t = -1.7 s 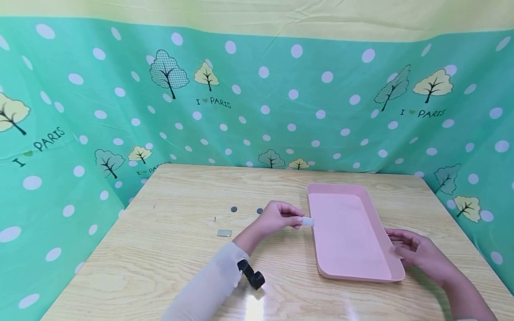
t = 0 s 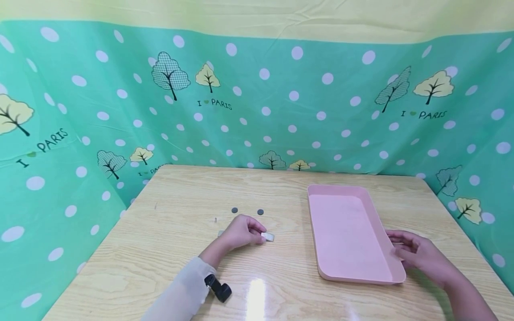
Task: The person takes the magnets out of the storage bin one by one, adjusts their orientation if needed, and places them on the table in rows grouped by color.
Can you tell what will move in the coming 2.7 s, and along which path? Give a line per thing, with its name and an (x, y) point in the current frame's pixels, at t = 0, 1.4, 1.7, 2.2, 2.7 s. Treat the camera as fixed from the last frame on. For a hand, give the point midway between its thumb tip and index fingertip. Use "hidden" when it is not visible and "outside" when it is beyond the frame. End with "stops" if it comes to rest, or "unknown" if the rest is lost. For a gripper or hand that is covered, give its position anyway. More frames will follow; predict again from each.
left hand: (262, 239) (258, 239) (257, 239) (256, 235) (239, 219)

